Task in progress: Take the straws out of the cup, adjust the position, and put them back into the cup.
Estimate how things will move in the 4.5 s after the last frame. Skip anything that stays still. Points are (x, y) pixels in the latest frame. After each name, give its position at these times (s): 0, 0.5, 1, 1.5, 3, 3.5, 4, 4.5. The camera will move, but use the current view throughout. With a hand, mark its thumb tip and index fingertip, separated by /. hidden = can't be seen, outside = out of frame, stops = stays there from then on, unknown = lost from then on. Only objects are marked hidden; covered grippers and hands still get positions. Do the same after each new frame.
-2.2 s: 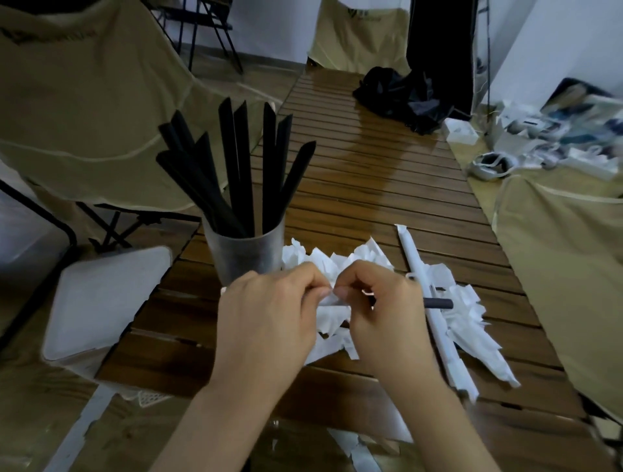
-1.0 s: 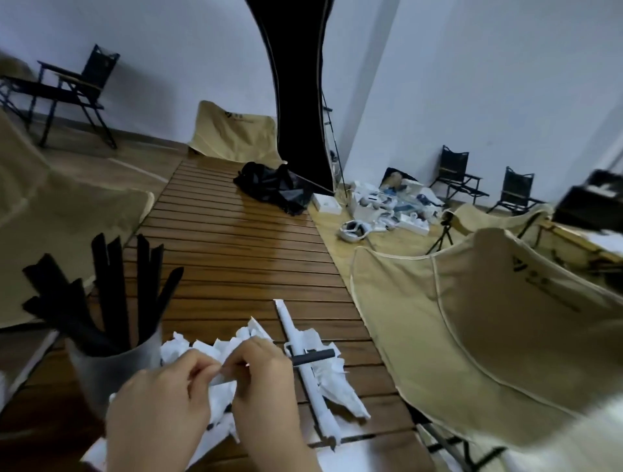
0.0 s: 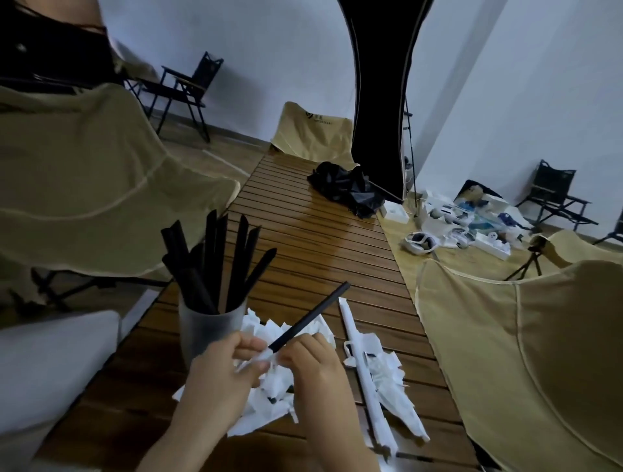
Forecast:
black straw with white paper wrapper: (278, 345) (281, 348) (273, 340) (279, 354) (281, 364) (278, 360) (281, 355) (289, 356)
left hand: (267, 355)/(265, 343) (275, 355)/(273, 342) (259, 342)/(264, 344) (267, 352)/(272, 342) (258, 350)/(259, 357) (264, 358)/(263, 359) (257, 345)/(256, 362) (258, 355)/(260, 368)
right hand: (296, 365)/(279, 363) (311, 379)/(294, 373) (317, 371)/(305, 364) (271, 361)/(269, 354) (277, 375)/(269, 349) (281, 366)/(273, 340) (276, 364)/(263, 353) (288, 361)/(273, 362)

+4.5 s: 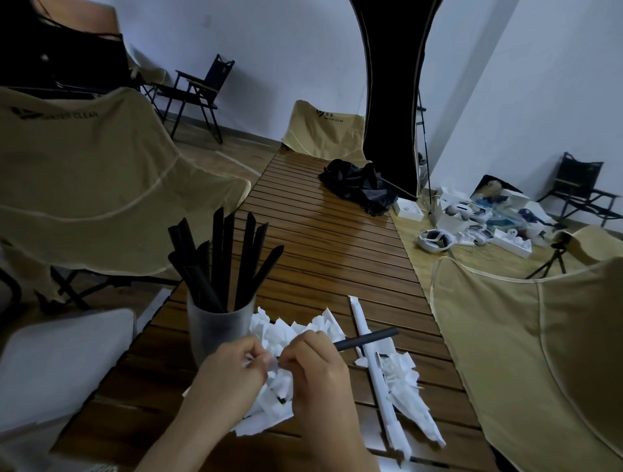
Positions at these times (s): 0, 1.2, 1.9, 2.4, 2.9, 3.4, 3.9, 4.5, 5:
black straw with white paper wrapper: (298, 356) (300, 344) (281, 337) (292, 363) (293, 372) (318, 370) (325, 372) (342, 378) (343, 391)
torn white paper wrapper: (269, 364) (262, 361) (257, 352) (265, 366) (270, 367) (267, 358) (266, 359) (270, 363) (271, 367)
left hand: (267, 355)/(269, 367) (261, 347)/(254, 381) (261, 341)/(255, 365) (279, 359)/(277, 355) (283, 366)/(284, 363) (290, 357)/(284, 349) (288, 363)/(284, 358) (290, 365)/(292, 362) (293, 372)/(295, 364)
right hand: (297, 361)/(282, 362) (282, 363)/(268, 374) (302, 395)/(292, 390) (285, 368)/(276, 360) (297, 365)/(282, 373) (294, 354)/(290, 356) (304, 345)/(302, 346) (301, 352)/(297, 359) (307, 345)/(306, 355)

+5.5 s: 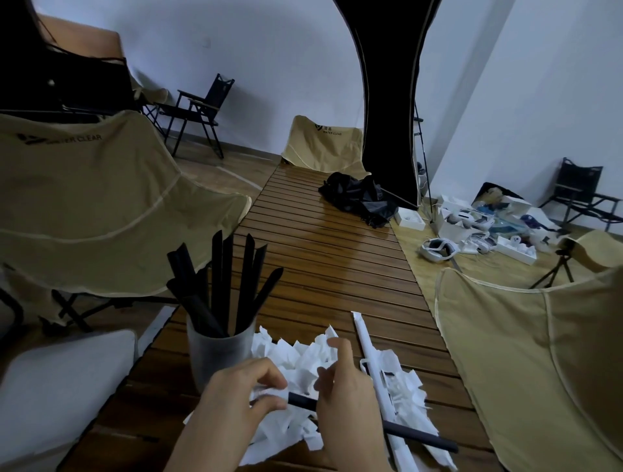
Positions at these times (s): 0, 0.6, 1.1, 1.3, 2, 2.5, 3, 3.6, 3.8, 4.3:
black straw with white paper wrapper: (346, 414) (345, 404) (349, 406) (355, 408) (355, 401) (358, 404) (366, 403) (373, 402) (373, 401) (376, 422)
torn white paper wrapper: (271, 394) (270, 387) (272, 389) (275, 393) (264, 379) (273, 380) (278, 380) (276, 376) (280, 379) (291, 377)
left hand: (292, 397)/(292, 388) (290, 384)/(289, 375) (297, 400)/(296, 390) (294, 404)/(291, 390) (281, 384)/(283, 366) (291, 387)/(283, 376) (290, 387)/(281, 367) (291, 378)/(279, 369) (286, 379)/(281, 379) (294, 392)/(294, 386)
right hand: (319, 370)/(322, 344) (291, 376)/(287, 383) (306, 369)/(302, 373) (311, 361)/(304, 360) (288, 379)/(282, 378) (297, 374)/(295, 379) (294, 376)/(293, 382) (294, 369)/(295, 379) (285, 372)/(288, 378) (304, 369)/(298, 382)

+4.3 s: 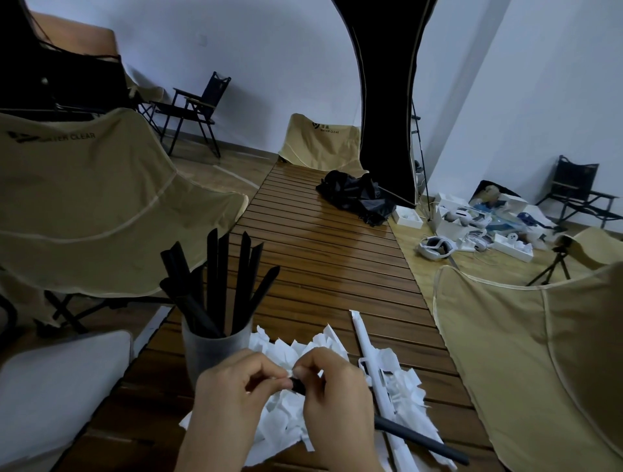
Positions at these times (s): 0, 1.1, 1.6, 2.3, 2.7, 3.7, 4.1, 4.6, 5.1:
black straw with white paper wrapper: (375, 421) (386, 415) (396, 417) (367, 409) (272, 353) (106, 291) (192, 309) (205, 313) (206, 313)
left hand: (292, 392)/(292, 386) (290, 399)/(298, 390) (283, 392)/(293, 353) (301, 390)/(302, 387) (219, 337)/(219, 328) (125, 296)/(121, 262) (196, 300)/(199, 271) (222, 311)/(180, 236) (217, 307)/(168, 235)
right hand: (302, 369)/(296, 382) (325, 360)/(319, 369) (326, 358)/(317, 341) (302, 361)/(288, 351) (317, 373)/(308, 359) (285, 353)/(277, 357) (299, 365)/(292, 368) (365, 405)/(360, 393) (375, 413)/(367, 389)

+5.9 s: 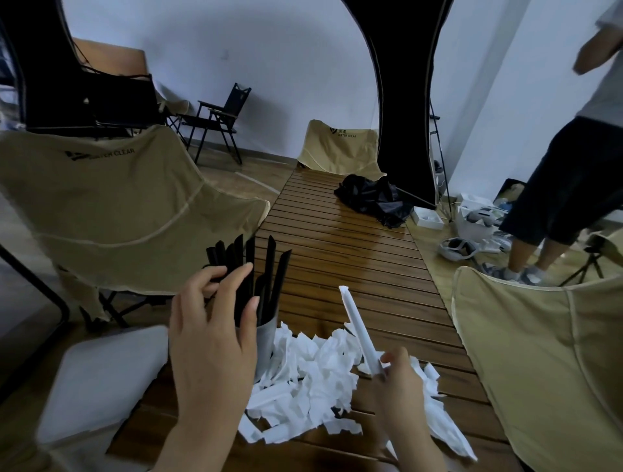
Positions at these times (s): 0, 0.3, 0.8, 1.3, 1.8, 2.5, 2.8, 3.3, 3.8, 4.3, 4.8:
black straw with white paper wrapper: (377, 370) (367, 367) (362, 363) (364, 368) (373, 369) (377, 379) (313, 407) (260, 398) (234, 381) (211, 372) (241, 385)
left hand: (254, 302)/(244, 268) (259, 306)/(247, 274) (337, 362)/(346, 342) (368, 395)/(372, 375) (388, 379)/(395, 376) (402, 353)/(403, 361) (368, 352)/(369, 353) (319, 353)/(320, 356) (277, 348)/(278, 357) (269, 353)/(265, 358) (291, 367)/(291, 366)
right hand: (382, 375)/(383, 360) (370, 370)/(372, 360) (357, 364)/(361, 351) (384, 378)/(376, 376) (419, 387)/(405, 382) (431, 365)/(422, 375) (414, 360)/(410, 364) (375, 349)/(372, 354) (382, 355)/(376, 354) (336, 361)/(337, 337) (333, 373)/(316, 373)

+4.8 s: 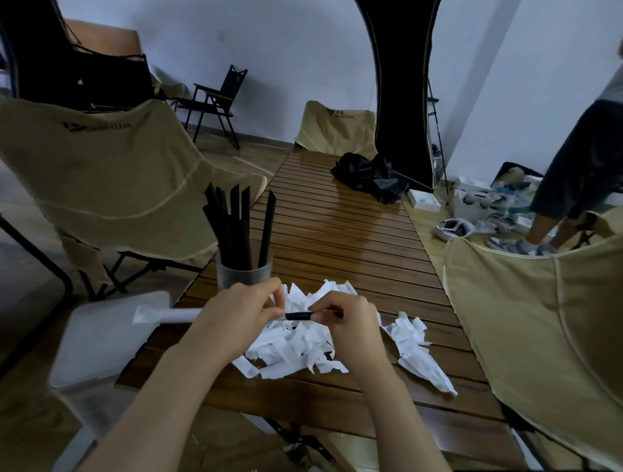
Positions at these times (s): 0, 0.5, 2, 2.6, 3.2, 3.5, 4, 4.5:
black straw with white paper wrapper: (238, 315) (249, 304) (268, 300) (277, 314) (276, 310) (278, 315) (281, 308) (287, 312)
left hand: (285, 306)/(285, 305) (300, 310)/(303, 296) (292, 307)/(296, 299) (300, 307)/(307, 304) (306, 296)/(298, 302) (303, 296)/(299, 303) (315, 288)/(313, 293) (313, 287)/(314, 291)
right hand: (324, 315)/(308, 313) (328, 306)/(317, 312) (323, 309)/(313, 303) (316, 314)/(301, 309) (334, 310)/(315, 311) (333, 306)/(316, 308) (343, 310)/(325, 307) (342, 313)/(326, 304)

